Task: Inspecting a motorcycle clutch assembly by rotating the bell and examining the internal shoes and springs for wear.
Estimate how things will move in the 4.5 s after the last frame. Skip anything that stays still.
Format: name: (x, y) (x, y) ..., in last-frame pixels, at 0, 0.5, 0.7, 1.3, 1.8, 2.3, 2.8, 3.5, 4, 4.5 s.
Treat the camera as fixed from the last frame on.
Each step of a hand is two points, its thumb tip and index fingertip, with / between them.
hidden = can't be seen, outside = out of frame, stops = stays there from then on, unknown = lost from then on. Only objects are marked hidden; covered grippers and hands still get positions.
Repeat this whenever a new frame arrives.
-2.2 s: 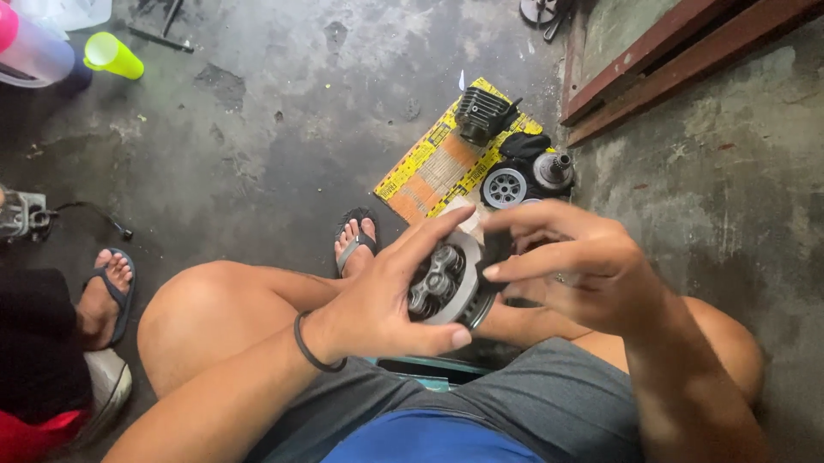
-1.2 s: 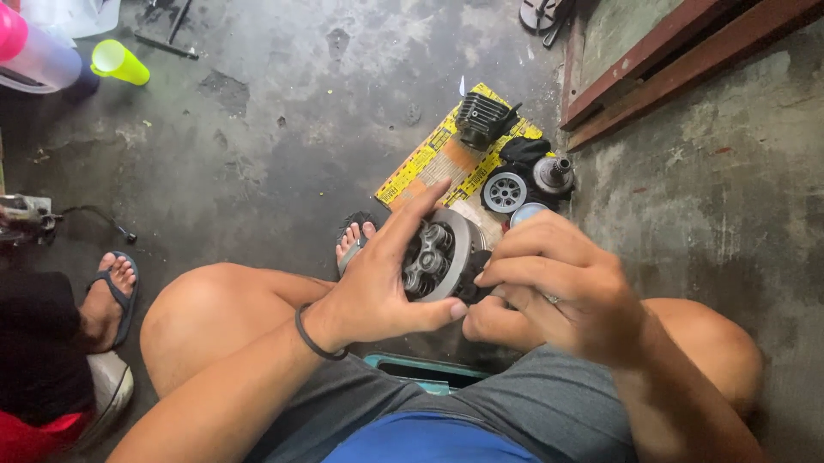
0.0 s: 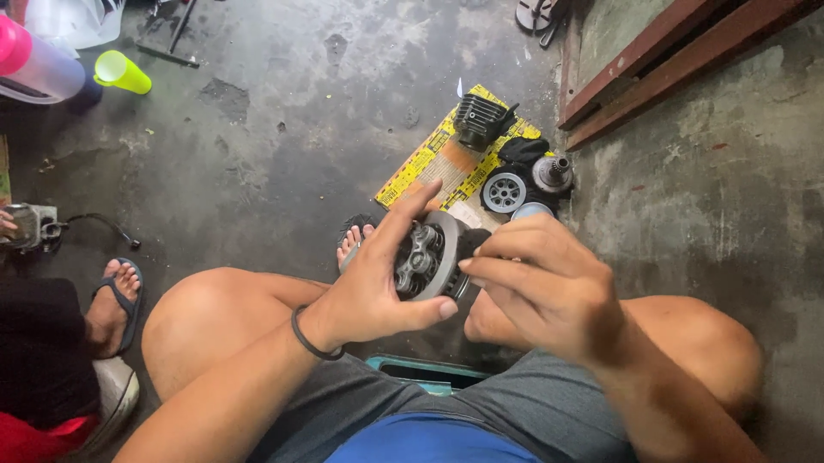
round metal clutch assembly: (433, 262) (426, 289) (434, 298) (435, 265) (419, 249) (424, 261) (431, 265) (413, 248) (434, 246) (414, 229)
small black cloth: (472, 250) (464, 265) (476, 282) (487, 286) (502, 281) (498, 285) (518, 297) (488, 262) (501, 288) (433, 279)
left hand: (455, 303)/(437, 185) (412, 322)/(463, 202) (419, 343)/(467, 211) (457, 296)/(461, 236) (427, 290)/(424, 184) (448, 293)/(450, 227) (446, 295)/(452, 233) (422, 273)/(420, 214) (420, 275)/(429, 179) (395, 246)/(398, 188)
right hand: (479, 273)/(469, 264) (467, 284)/(463, 274) (469, 302)/(464, 278) (460, 301)/(471, 267) (459, 288)/(486, 256) (460, 300)/(480, 264) (466, 316)/(489, 270) (437, 326)/(476, 226) (453, 312)/(494, 257) (457, 250)/(420, 251)

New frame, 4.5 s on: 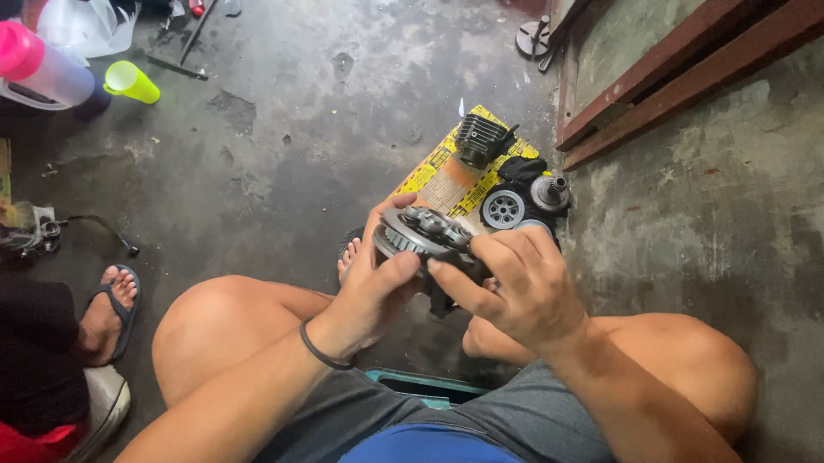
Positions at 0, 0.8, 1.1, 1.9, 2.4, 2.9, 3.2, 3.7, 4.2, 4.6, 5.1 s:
round metal clutch assembly: (427, 242) (412, 243) (417, 246) (442, 276) (434, 266) (439, 257) (442, 257) (440, 258) (438, 266) (437, 268) (438, 277)
small black cloth: (445, 291) (446, 303) (455, 303) (520, 313) (504, 307) (488, 303) (494, 301) (505, 298) (492, 310) (534, 245) (526, 256)
left hand: (410, 258)/(410, 202) (365, 246)/(429, 205) (368, 247)/(434, 205) (446, 290)/(453, 237) (447, 295)/(439, 226) (432, 266)/(442, 223) (434, 266)/(444, 223) (424, 265)/(439, 222) (443, 269)/(451, 229) (447, 277)/(443, 226) (434, 283)/(435, 238)
right hand: (469, 264)/(435, 264) (491, 301)/(437, 277) (479, 306)/(433, 285) (461, 327)/(502, 284) (486, 292)/(477, 276) (485, 297)/(472, 267) (473, 307)/(451, 276) (502, 280)/(478, 263) (472, 291)/(469, 285) (527, 232)/(518, 232) (524, 249)/(527, 245)

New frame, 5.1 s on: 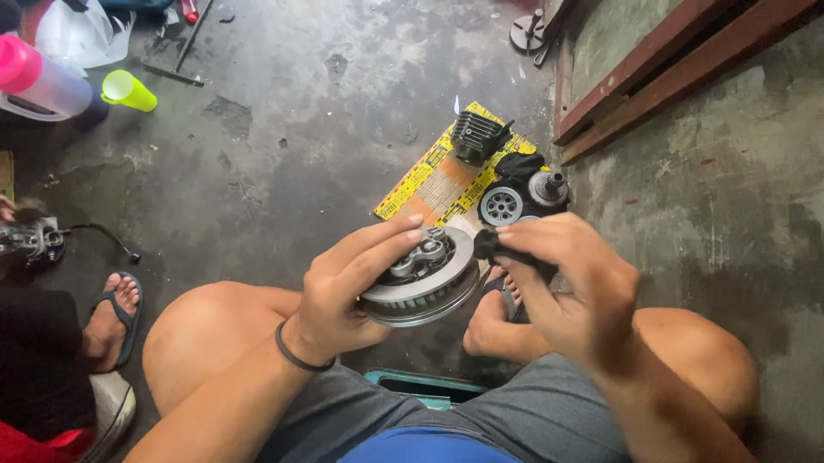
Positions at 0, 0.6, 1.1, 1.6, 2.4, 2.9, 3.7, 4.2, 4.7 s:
round metal clutch assembly: (420, 275) (414, 236) (420, 262) (418, 236) (447, 269) (446, 260) (447, 273) (444, 288) (445, 283)
small black cloth: (507, 252) (514, 253) (478, 273) hidden hidden (483, 264) (485, 273) (484, 290) (486, 290)
left hand: (416, 282)/(415, 237) (430, 254)/(414, 209) (438, 278)/(431, 227) (418, 247)/(397, 208) (463, 329)/(449, 216) (463, 307)/(440, 195) (454, 333)/(439, 200) (461, 340)/(452, 229) (458, 343)/(447, 226)
right hand: (506, 245)/(507, 241) (521, 242)/(523, 240) (480, 268)/(458, 254) (479, 288)/(467, 203) (434, 329)/(457, 204) (447, 308)/(464, 208) (453, 304)/(446, 226) (453, 327)/(441, 233) (454, 327)/(441, 233)

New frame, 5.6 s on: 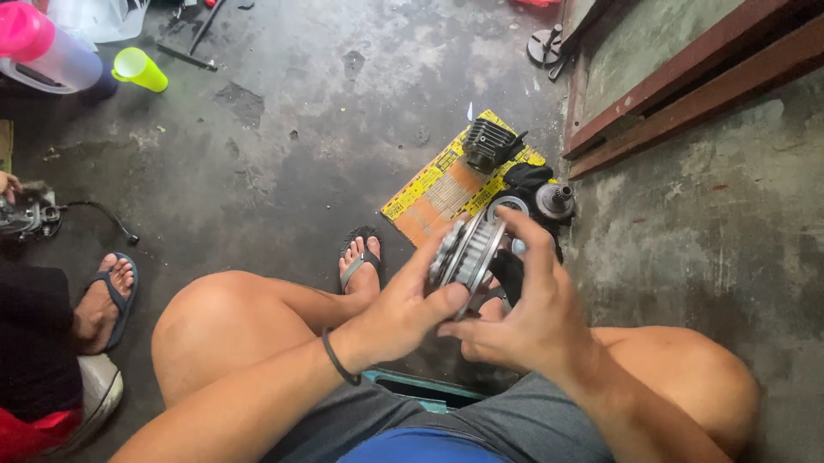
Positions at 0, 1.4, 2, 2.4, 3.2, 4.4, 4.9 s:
round metal clutch assembly: (466, 255) (460, 279) (587, 258) (732, 278) (739, 282) (477, 348) (487, 318)
small black cloth: (507, 274) (493, 280) (682, 249) outside outside (509, 305) (501, 279)
left hand: (461, 291)/(477, 228) (464, 304)/(480, 239) (312, 359)/(246, 359) (299, 323)/(265, 333) (364, 306)/(339, 309) (498, 400)/(468, 284) (506, 356)/(471, 260)
right hand: (445, 336)/(509, 213) (492, 305)/(488, 288) (595, 270)/(665, 227) (738, 289)/outside (759, 294)/outside (519, 318)/(492, 294) (478, 334)/(490, 259)

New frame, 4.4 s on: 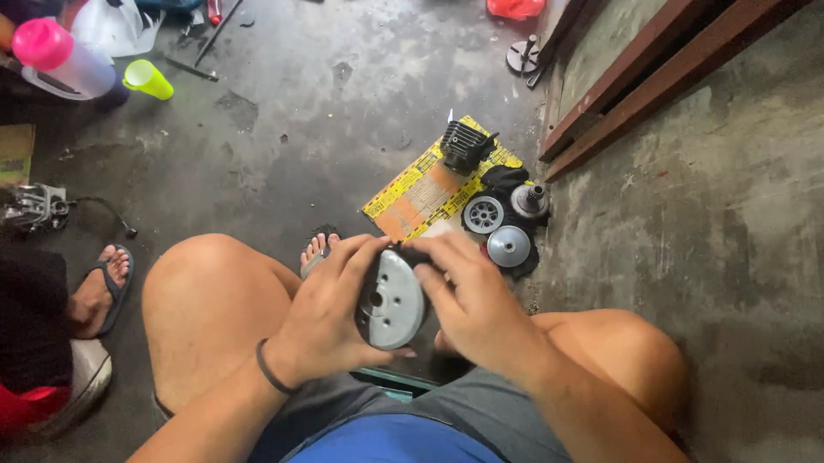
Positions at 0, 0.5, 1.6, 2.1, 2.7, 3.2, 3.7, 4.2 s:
round metal clutch assembly: (389, 298) (404, 275) (373, 248) (366, 248) (363, 243) (368, 243) (366, 247) (363, 249)
small black cloth: (416, 257) (419, 240) (413, 245) (418, 249) (408, 236) (421, 237) (434, 238) (432, 238)
left hand: (416, 355)/(383, 241) (426, 315)/(386, 219) (385, 270)/(399, 223) (382, 269)/(375, 204) (376, 258)/(372, 206) (377, 258)/(375, 202) (382, 262)/(376, 206) (374, 269)/(367, 205)
right hand: (420, 267)/(403, 250) (393, 288)/(412, 224) (433, 262)/(411, 240) (436, 275)/(417, 254) (426, 232)/(408, 228) (433, 228)/(417, 228) (453, 229)/(432, 225) (445, 234)/(434, 232)

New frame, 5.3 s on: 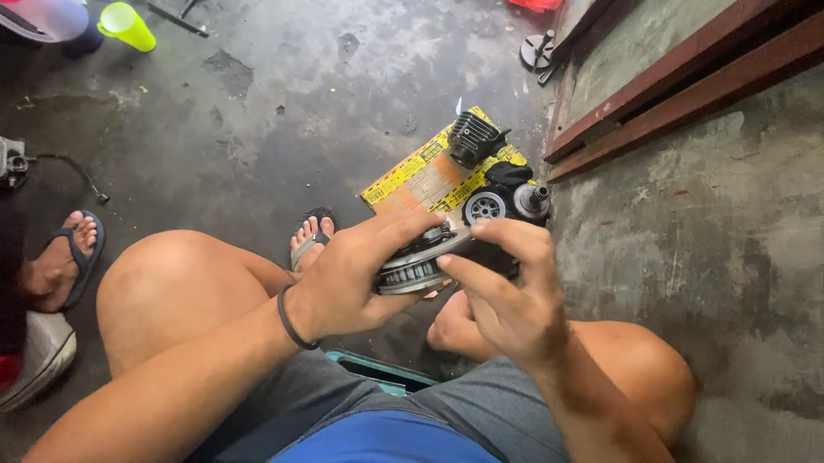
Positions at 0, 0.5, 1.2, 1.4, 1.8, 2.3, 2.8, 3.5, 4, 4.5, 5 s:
round metal clutch assembly: (422, 260) (422, 275) (407, 256) (412, 254) (415, 241) (413, 241) (418, 240) (421, 235) (409, 273) (415, 242) (419, 232)
small black cloth: hidden hidden (484, 258) (496, 260) (483, 237) (477, 239) (477, 242) (485, 246) (470, 270) (477, 249) (475, 223)
left hand: (431, 283)/(440, 220) (420, 287)/(443, 237) (420, 289)/(427, 215) (416, 284)/(425, 213) (406, 236)/(418, 209) (405, 226)/(424, 216) (373, 199)/(420, 199) (420, 231)/(418, 195) (402, 266)/(420, 220) (404, 204)/(423, 208) (391, 197)/(415, 200)
right hand: (454, 283)/(448, 263) (472, 284)/(482, 265) (484, 257)/(479, 248) (484, 262)/(481, 244) (414, 305)/(476, 215) (406, 332)/(473, 199) (392, 312)/(472, 203) (399, 295)/(483, 205) (403, 343)/(439, 228) (431, 302)/(468, 202) (385, 285)/(482, 201)

